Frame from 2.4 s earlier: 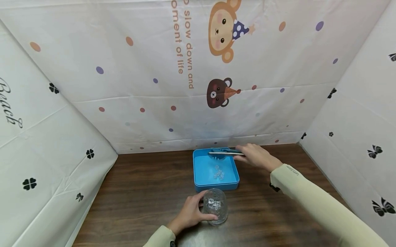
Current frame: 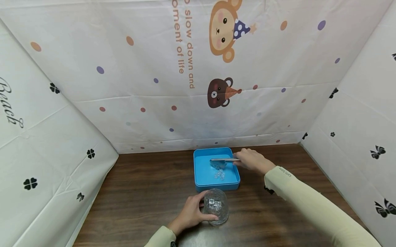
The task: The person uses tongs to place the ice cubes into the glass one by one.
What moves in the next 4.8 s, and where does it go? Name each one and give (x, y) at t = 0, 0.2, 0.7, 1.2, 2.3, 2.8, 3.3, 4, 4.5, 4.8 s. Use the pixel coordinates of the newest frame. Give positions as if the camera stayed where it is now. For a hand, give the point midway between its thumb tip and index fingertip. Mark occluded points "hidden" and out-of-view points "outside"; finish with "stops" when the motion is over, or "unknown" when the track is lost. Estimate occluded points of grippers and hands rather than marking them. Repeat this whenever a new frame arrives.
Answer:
metal tongs: (228, 161) (228, 161) (229, 156) (230, 148) (236, 148) (235, 157) (237, 173) (234, 183) stops
clear ice cube: (216, 167) (216, 167) (216, 160) (217, 151) (221, 151) (219, 161) (219, 178) (216, 189) (216, 202) hidden
right hand: (236, 165) (236, 165) (239, 162) (240, 154) (250, 155) (250, 166) (254, 181) (250, 190) stops

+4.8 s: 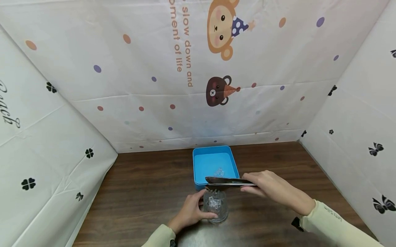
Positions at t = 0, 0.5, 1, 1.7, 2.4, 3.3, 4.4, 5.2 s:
metal tongs: (233, 183) (233, 182) (233, 171) (235, 150) (234, 147) (231, 156) (231, 159) (230, 159)
right hand: (247, 191) (247, 190) (245, 178) (245, 157) (244, 153) (241, 160) stops

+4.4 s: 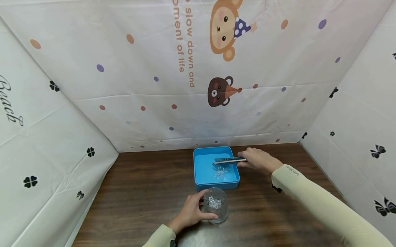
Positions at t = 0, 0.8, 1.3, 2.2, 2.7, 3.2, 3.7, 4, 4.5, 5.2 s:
metal tongs: (231, 160) (231, 160) (231, 161) (231, 158) (232, 152) (235, 150) (235, 151) (236, 151) (235, 166) (236, 182)
clear ice cube: hidden hidden (221, 168) (220, 164) (219, 156) (222, 154) (221, 154) (221, 155) (218, 171) (218, 189)
right hand: (241, 164) (240, 164) (240, 165) (242, 164) (244, 159) (248, 157) (248, 158) (250, 160) (250, 174) (253, 190)

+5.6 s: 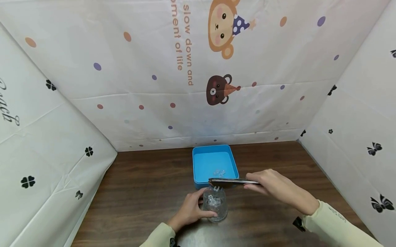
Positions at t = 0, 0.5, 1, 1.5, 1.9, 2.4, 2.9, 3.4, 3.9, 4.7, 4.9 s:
metal tongs: (235, 181) (236, 181) (235, 179) (235, 174) (234, 161) (232, 149) (233, 144) (234, 145) (234, 148) (230, 158) (229, 159)
clear ice cube: (217, 188) (217, 197) hidden hidden hidden hidden hidden hidden hidden hidden hidden
right hand: (252, 189) (252, 189) (248, 187) (247, 182) (246, 169) (243, 156) (243, 149) (246, 150) (244, 153) (240, 163) (238, 163)

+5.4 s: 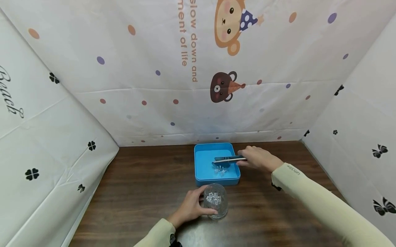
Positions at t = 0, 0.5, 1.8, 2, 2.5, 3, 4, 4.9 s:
metal tongs: (231, 159) (229, 159) (229, 157) (230, 154) (235, 144) (238, 145) (236, 156) (236, 179)
clear ice cube: hidden (219, 168) (218, 163) (218, 158) (220, 148) (222, 147) (220, 160) (218, 185)
right hand: (240, 163) (239, 162) (239, 162) (241, 160) (246, 153) (250, 152) (251, 164) (253, 186)

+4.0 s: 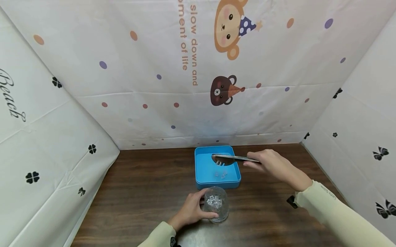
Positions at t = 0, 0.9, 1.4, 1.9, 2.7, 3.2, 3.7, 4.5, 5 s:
metal tongs: (236, 158) (236, 182) (237, 185) (237, 184) (237, 182) (235, 168) (238, 154) (239, 148) (237, 153)
clear ice cube: (220, 163) (218, 188) (218, 193) (218, 199) hidden hidden hidden hidden hidden
right hand: (251, 167) (254, 189) (253, 193) (252, 193) (250, 190) (247, 175) (248, 161) (249, 154) (248, 158)

